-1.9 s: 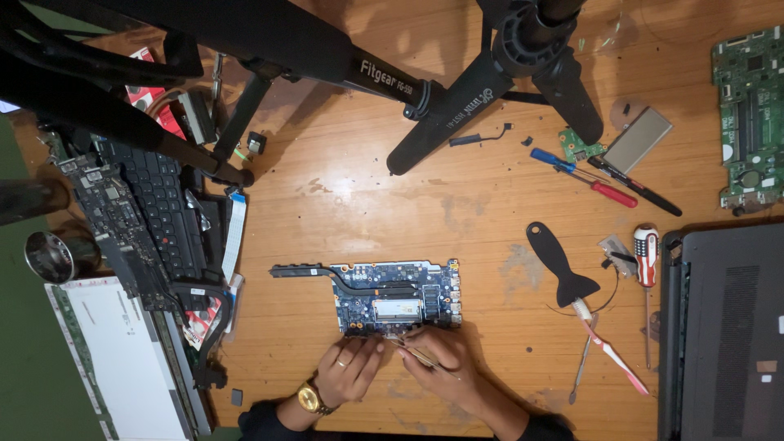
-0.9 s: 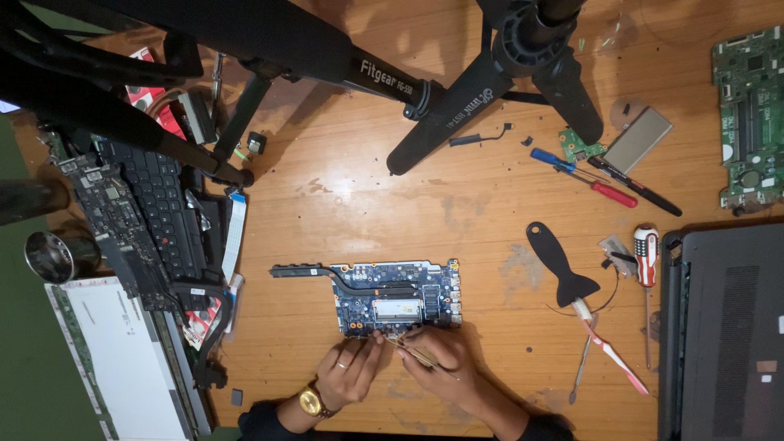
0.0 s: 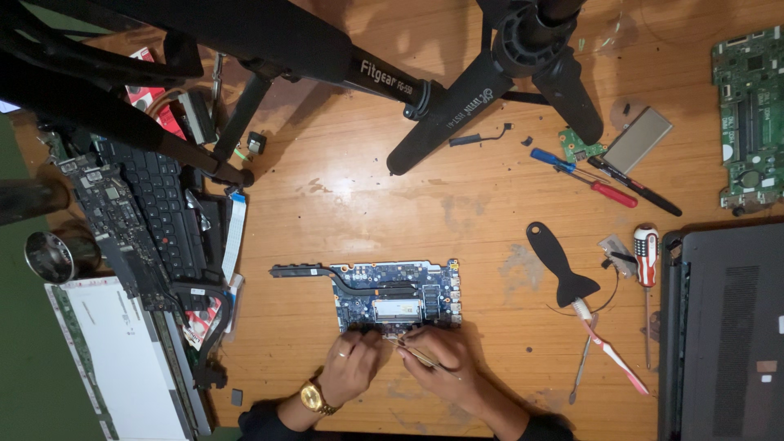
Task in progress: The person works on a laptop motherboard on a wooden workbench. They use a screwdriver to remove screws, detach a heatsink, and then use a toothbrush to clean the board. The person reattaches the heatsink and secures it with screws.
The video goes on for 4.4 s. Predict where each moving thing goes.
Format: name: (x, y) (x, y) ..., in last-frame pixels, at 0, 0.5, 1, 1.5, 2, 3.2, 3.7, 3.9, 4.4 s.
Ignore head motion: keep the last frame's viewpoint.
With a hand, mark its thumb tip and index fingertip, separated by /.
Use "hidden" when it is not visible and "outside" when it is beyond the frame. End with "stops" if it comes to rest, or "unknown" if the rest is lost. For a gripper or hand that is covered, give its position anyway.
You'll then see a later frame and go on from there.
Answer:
left hand: (379, 348)/(375, 339) (377, 350)/(371, 345) (364, 337)/(336, 296) (367, 343)/(338, 290) (366, 339)/(337, 290) (370, 339)/(339, 291) (371, 332)/(340, 291) (371, 331)/(339, 291) (375, 337)/(340, 291)

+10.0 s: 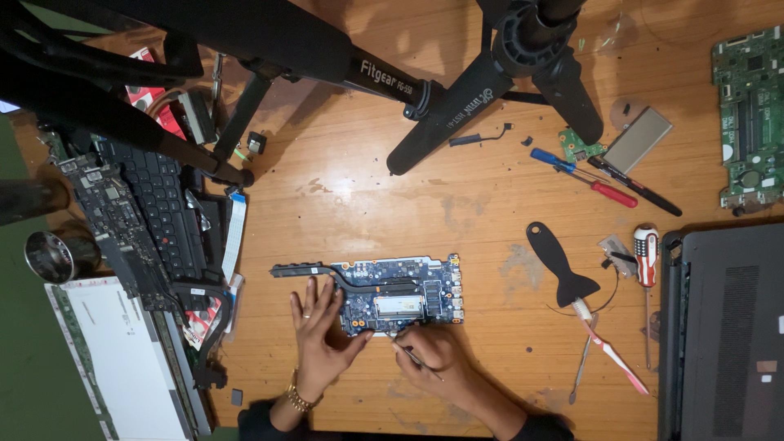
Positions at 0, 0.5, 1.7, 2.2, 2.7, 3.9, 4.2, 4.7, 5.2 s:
left hand: (370, 333)/(343, 291) (375, 330)/(341, 291) (377, 337)/(377, 328) (377, 336)/(374, 327) (376, 338)/(375, 329) (380, 335)/(379, 326) (380, 338)/(378, 327) (381, 339)/(377, 331) (382, 344)/(377, 336)

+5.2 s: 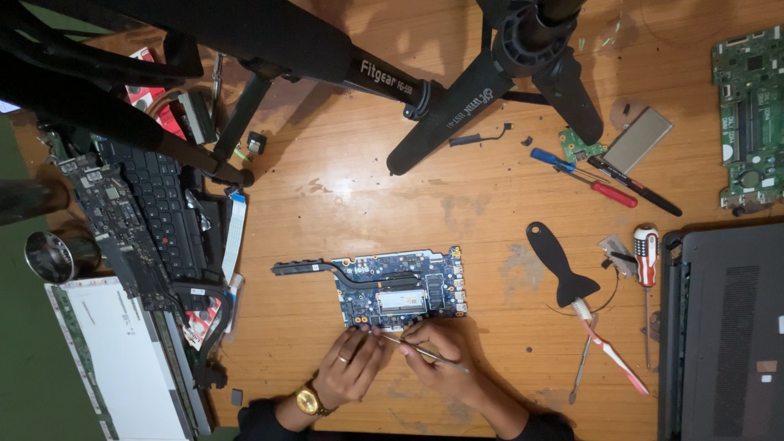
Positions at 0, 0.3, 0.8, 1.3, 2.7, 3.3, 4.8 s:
silver metal tweezers: (428, 353) (427, 353) (427, 353) (427, 354) (432, 354) (471, 351) (469, 344)
right hand: (401, 348)/(412, 345) (401, 348)/(412, 345) (402, 348)/(412, 345) (402, 349)/(411, 344) (405, 349)/(413, 346) (454, 338)/(457, 325) (454, 329)/(456, 322)

